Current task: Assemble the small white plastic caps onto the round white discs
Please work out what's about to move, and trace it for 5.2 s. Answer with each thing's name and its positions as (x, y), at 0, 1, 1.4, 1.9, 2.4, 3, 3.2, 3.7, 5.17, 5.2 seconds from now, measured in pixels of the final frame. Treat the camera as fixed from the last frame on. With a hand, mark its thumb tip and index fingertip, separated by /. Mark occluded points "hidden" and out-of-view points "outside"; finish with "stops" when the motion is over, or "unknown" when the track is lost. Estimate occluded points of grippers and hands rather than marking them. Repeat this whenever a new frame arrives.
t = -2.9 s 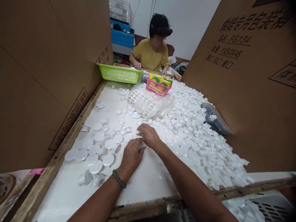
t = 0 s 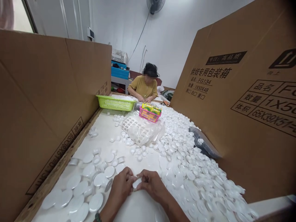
round white disc: hidden hidden (137, 178) (136, 179) (136, 180) (135, 179) (133, 180) (136, 179) (139, 187) (139, 187)
small white plastic cap: hidden hidden hidden (145, 169) (146, 176) (139, 173) (136, 171) hidden hidden hidden
left hand: (136, 174)/(133, 177) (128, 175)/(131, 170) (137, 181)/(137, 170) (138, 182)/(138, 170) (138, 182)/(138, 170) (136, 182)/(136, 168) (135, 181)/(136, 168) (140, 181)/(139, 171) (141, 183)/(135, 182) (141, 184)/(135, 182)
right hand: (136, 186)/(137, 181) (147, 168)/(144, 163) (142, 161)/(138, 159) (145, 173)/(142, 162) (149, 174)/(148, 178) (142, 176)/(138, 178) (142, 178)/(135, 182) (143, 176)/(139, 173) (136, 191)/(139, 184) (137, 190)/(139, 184)

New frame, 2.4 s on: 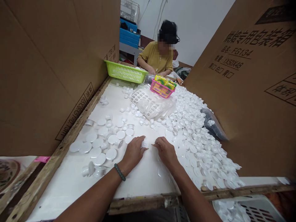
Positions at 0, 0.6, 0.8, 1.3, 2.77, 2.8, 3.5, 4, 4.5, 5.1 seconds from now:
round white disc: (145, 144) (144, 144) (142, 144) (146, 143) (148, 150) (148, 150) (150, 147) (138, 143) (126, 138) (126, 138)
small white plastic cap: (153, 143) (147, 141) (144, 139) hidden hidden hidden hidden hidden hidden hidden
round white disc: hidden hidden hidden hidden hidden hidden hidden (151, 144) (151, 144) (145, 142)
left hand: (145, 147)/(146, 138) (144, 146)/(144, 136) (142, 146)/(144, 136) (148, 146)/(147, 139) (148, 147)/(143, 146) (148, 148)/(143, 146) (148, 150)/(149, 145) (137, 144)/(141, 141) (149, 147)/(149, 147) (146, 144)/(147, 143)
right hand: (156, 143)/(154, 145) (150, 142)/(145, 144) (149, 145)/(143, 146) (151, 143)/(147, 140) (144, 153)/(146, 148) (144, 152)/(146, 148) (159, 135)/(158, 134) (156, 130)/(154, 128) (158, 138)/(155, 136) (154, 129)/(148, 129)

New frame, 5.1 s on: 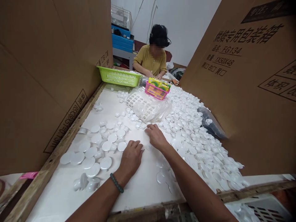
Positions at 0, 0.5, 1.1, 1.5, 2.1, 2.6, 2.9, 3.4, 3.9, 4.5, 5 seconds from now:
small white plastic cap: hidden (151, 138) (139, 142) (141, 145) hidden hidden hidden hidden hidden hidden hidden
round white disc: hidden hidden hidden hidden hidden hidden hidden (150, 149) (144, 152) (141, 150) (140, 150)
small white plastic cap: hidden hidden hidden hidden hidden hidden hidden hidden (138, 126) (144, 146) (141, 146)
left hand: (143, 149)/(144, 148) (139, 148)/(139, 142) (137, 149)/(139, 140) (141, 147)/(141, 143) (143, 146)/(139, 148) (143, 148)/(139, 147) (143, 148)/(140, 149) (135, 149)/(138, 146) (143, 153)/(144, 155) (141, 153)/(141, 144) (139, 153)/(141, 143)
right hand: (152, 133)/(146, 133) (152, 139)/(151, 141) (143, 148)/(141, 152) (147, 145)/(143, 140) (141, 153)/(141, 150) (144, 156)/(143, 151) (144, 156)/(143, 151) (146, 152)/(147, 148) (140, 128)/(138, 129) (146, 148)/(145, 152) (147, 151)/(145, 156)

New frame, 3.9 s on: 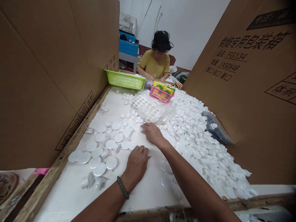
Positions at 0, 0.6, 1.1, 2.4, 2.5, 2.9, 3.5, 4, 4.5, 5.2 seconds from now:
small white plastic cap: (142, 128) (148, 148) (145, 147) hidden hidden hidden hidden hidden hidden hidden
round white disc: hidden hidden hidden (149, 154) (149, 153) (147, 154) (149, 155) (151, 159) (150, 160) (152, 156)
small white plastic cap: hidden hidden hidden (152, 143) (152, 144) (150, 152) (150, 152) (155, 153) (152, 155) hidden
left hand: (148, 155)/(148, 156) (145, 154)/(145, 146) (143, 155)/(145, 144) (148, 157)/(148, 152) (148, 157)/(148, 152) (146, 156)/(148, 152) (150, 156)/(151, 151) (153, 165)/(152, 150) (150, 161)/(152, 153) (152, 157)/(151, 154)
right hand: (144, 130)/(142, 131) (151, 150)/(150, 154) (151, 153)/(150, 158) (153, 146)/(153, 149) (153, 147)/(153, 150) (154, 154)/(153, 159) (153, 153)/(153, 159) (157, 155)/(156, 160) (157, 161)/(152, 163) (155, 159)/(151, 150)

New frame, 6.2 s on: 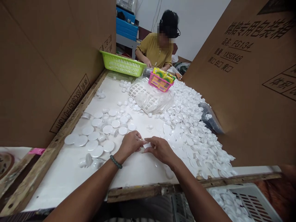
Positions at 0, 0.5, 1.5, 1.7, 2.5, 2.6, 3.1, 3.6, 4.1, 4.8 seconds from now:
small white plastic cap: hidden hidden hidden (153, 127) (151, 132) (153, 135) (145, 136) (145, 136) hidden hidden
left hand: (147, 141)/(141, 139) (147, 140)/(143, 139) (147, 142)/(146, 143) (150, 143)/(147, 136) (147, 142)/(147, 138) (146, 142)/(147, 136) (143, 141)/(145, 135) (145, 142)/(146, 135) (147, 138)/(145, 137) (146, 139)/(143, 139)
right hand: (143, 148)/(145, 143) (143, 148)/(144, 141) (154, 137)/(150, 136) (154, 129)/(152, 126) (152, 134)/(151, 130) (153, 137)/(153, 137) (152, 140)/(147, 144) (150, 140)/(146, 143) (149, 144)/(146, 136) (144, 144)/(147, 144)

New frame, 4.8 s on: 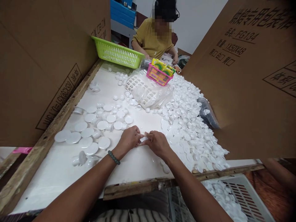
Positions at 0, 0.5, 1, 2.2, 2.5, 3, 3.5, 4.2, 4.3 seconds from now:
left hand: (144, 135)/(141, 135) (147, 137)/(142, 135) (147, 138)/(142, 136) (142, 135)/(142, 133) (144, 139)/(145, 136) (145, 139)/(144, 135) (145, 141)/(148, 136) (147, 140)/(150, 138) (148, 140)/(150, 136)
right hand: (142, 140)/(145, 141) (145, 144)/(143, 138) (141, 145)/(144, 142) (162, 126)/(161, 121) (160, 127)/(157, 127) (155, 130)/(153, 124) (160, 126)/(155, 123) (148, 118)/(147, 115) (149, 122)/(149, 119)

